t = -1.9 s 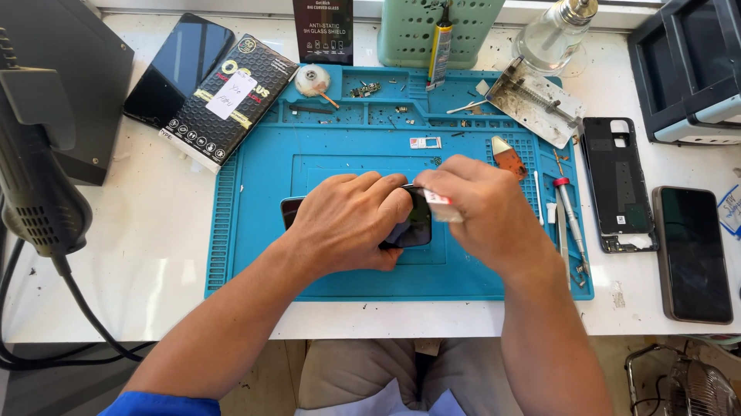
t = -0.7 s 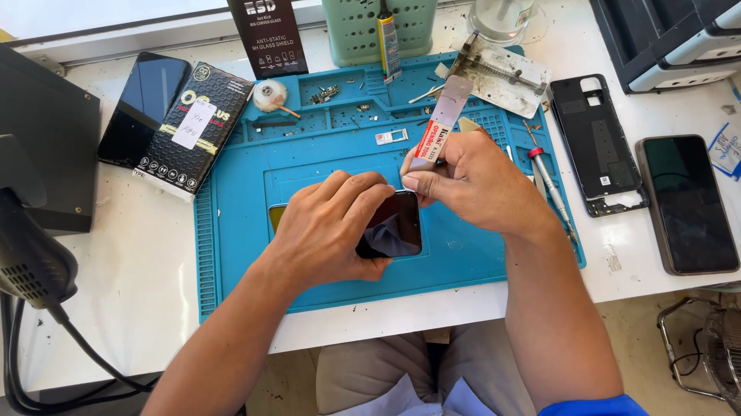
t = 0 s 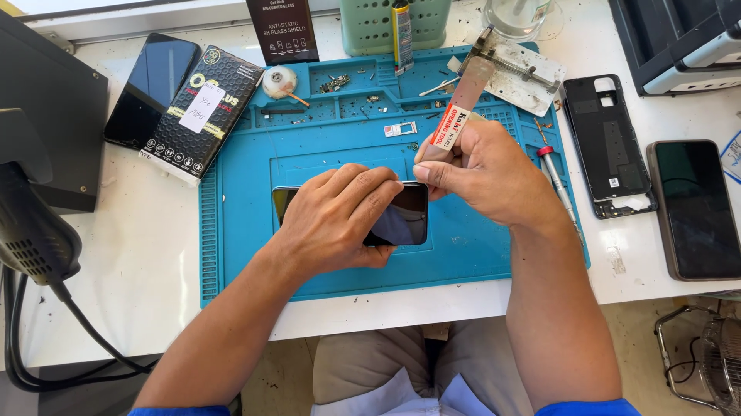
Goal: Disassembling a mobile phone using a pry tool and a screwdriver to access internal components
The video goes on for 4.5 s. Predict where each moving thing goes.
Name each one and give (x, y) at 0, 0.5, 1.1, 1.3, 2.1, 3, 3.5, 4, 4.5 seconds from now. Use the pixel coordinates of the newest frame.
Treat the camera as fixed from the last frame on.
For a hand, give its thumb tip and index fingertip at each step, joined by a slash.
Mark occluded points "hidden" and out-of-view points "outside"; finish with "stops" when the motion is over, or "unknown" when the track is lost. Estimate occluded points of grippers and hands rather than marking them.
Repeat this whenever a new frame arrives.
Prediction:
smartphone body: (376, 220) (360, 202) (358, 201) (354, 204) (351, 182) (312, 176) (322, 181) (320, 180) (314, 183)
light blue phone back cover: hidden hidden hidden hidden hidden (312, 176) (322, 181) stops
flat metal pry tool with red and white label: (455, 116) (472, 111) (471, 113) (443, 137) (499, 98) (561, 128) (580, 178) (569, 177) (571, 178)
left hand: (390, 235)/(400, 185) (390, 227)/(379, 161) (391, 225)/(380, 163) (381, 222)/(379, 164) (385, 222)/(345, 131) (262, 133)/(328, 125) (276, 134)/(345, 127) (275, 135)/(348, 135) (288, 147)/(340, 142)
right hand: (415, 167)/(413, 161) (417, 144)/(414, 138) (414, 142)/(413, 138) (401, 150)/(396, 146) (425, 118)/(426, 110) (567, 170)/(569, 161) (604, 212)/(592, 198) (590, 201)/(585, 185) (311, 269)/(352, 186)

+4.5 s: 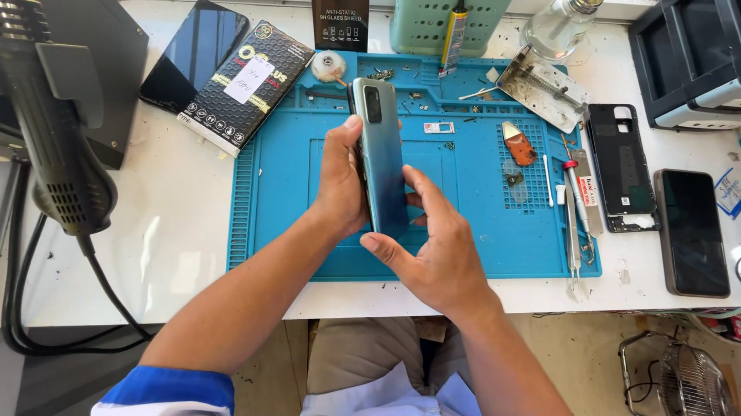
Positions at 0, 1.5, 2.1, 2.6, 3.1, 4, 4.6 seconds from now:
smartphone body: (370, 159) (376, 172) (447, 201) (407, 208) (392, 213) stops
light blue phone back cover: (382, 159) (390, 170) (450, 194) (410, 201) (395, 207) stops
left hand: (352, 121)/(396, 125) (354, 142)/(406, 155) (424, 237)/(427, 132) (373, 230)/(382, 153) (347, 244)/(353, 168) (345, 248)/(347, 168) (337, 256)/(340, 168)
right hand: (367, 240)/(404, 167) (384, 239)/(416, 180) (481, 252)/(477, 182) (464, 246)/(465, 189) (460, 243)/(449, 191) (469, 246)/(466, 194) (458, 249)/(466, 185)

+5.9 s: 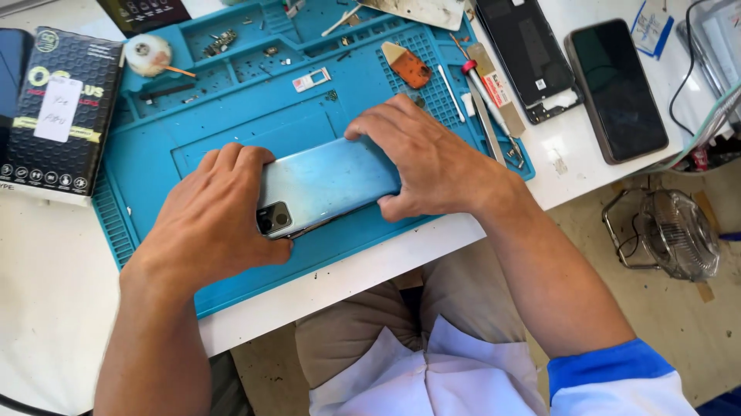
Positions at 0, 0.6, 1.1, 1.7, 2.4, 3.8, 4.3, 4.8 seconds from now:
smartphone body: (329, 191) (296, 171) (292, 172) (291, 168) hidden (311, 157) (320, 151) (318, 157)
light blue phone back cover: (328, 184) (283, 164) (276, 166) (272, 164) (274, 162) (337, 222) stops
left hand: (286, 255)/(267, 174) (258, 221)/(243, 133) (266, 226)/(238, 130) (254, 221)/(241, 123) (264, 200)/(233, 146) (276, 154)/(260, 144) (309, 171)/(290, 125) (283, 154)/(290, 136)
right hand: (385, 203)/(350, 141) (366, 190)/(341, 115) (363, 182)/(341, 114) (362, 184)/(348, 118) (358, 187)/(344, 109) (386, 231)/(387, 225) (378, 238)/(390, 221) (390, 228)/(397, 219)

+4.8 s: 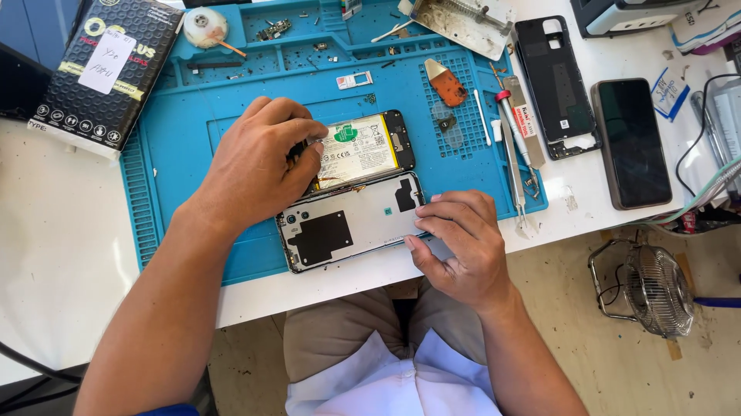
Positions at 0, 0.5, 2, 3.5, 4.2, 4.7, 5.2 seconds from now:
smartphone body: (350, 154) (355, 156) (315, 149) (340, 156) (335, 158) (334, 153) (325, 147)
silver screwdriver with red cap: (516, 133) (516, 133) (510, 122) (526, 122) (470, 143) (463, 137) (381, 141)
left hand: (319, 145)/(327, 129) (333, 140)/(329, 138) (292, 157)/(291, 137) (321, 163)/(318, 125) (327, 173)/(315, 128) (332, 182)/(333, 164) (345, 204)/(344, 190)
right hand: (409, 234)/(417, 226) (430, 230)/(431, 228) (518, 138)/(520, 136) (514, 127)/(529, 121) (456, 117)/(476, 69) (456, 115)/(490, 74) (363, 137)/(399, 87)

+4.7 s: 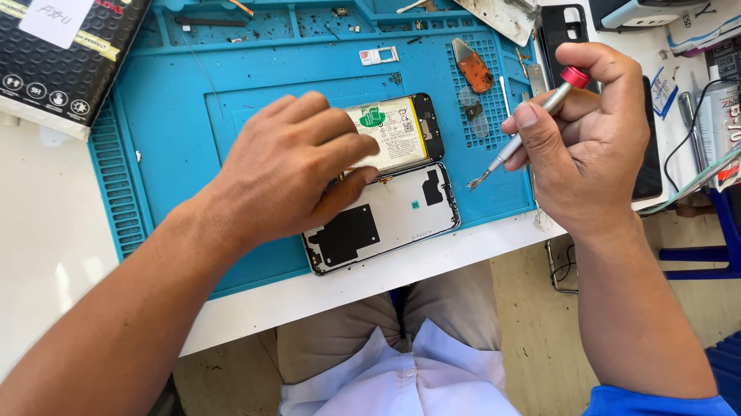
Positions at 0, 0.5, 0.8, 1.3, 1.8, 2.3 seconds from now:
smartphone body: (376, 139) (376, 133) (380, 137) (389, 129) (393, 128) (388, 133)
silver screwdriver with red cap: (527, 127) (457, 129) (474, 117) (414, 183) (426, 189) (592, 189)
left hand: (375, 172)/(373, 152) (398, 198)/(394, 182) (373, 180)/(362, 177) (376, 205)/(367, 176) (390, 199)/(384, 177) (374, 167)/(367, 158)
right hand: (524, 103)/(566, 60) (441, 124)/(483, 68) (462, 122)/(451, 65) (396, 179)/(394, 181) (394, 180)/(391, 188) (578, 162)/(572, 167)

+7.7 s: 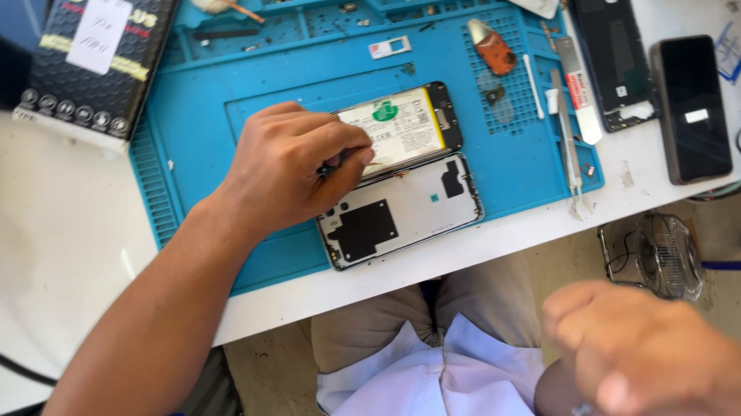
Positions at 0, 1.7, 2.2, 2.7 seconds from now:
left hand: (368, 151)/(366, 149) (357, 134)/(357, 130) (360, 136)/(357, 132) (363, 138)/(363, 135)

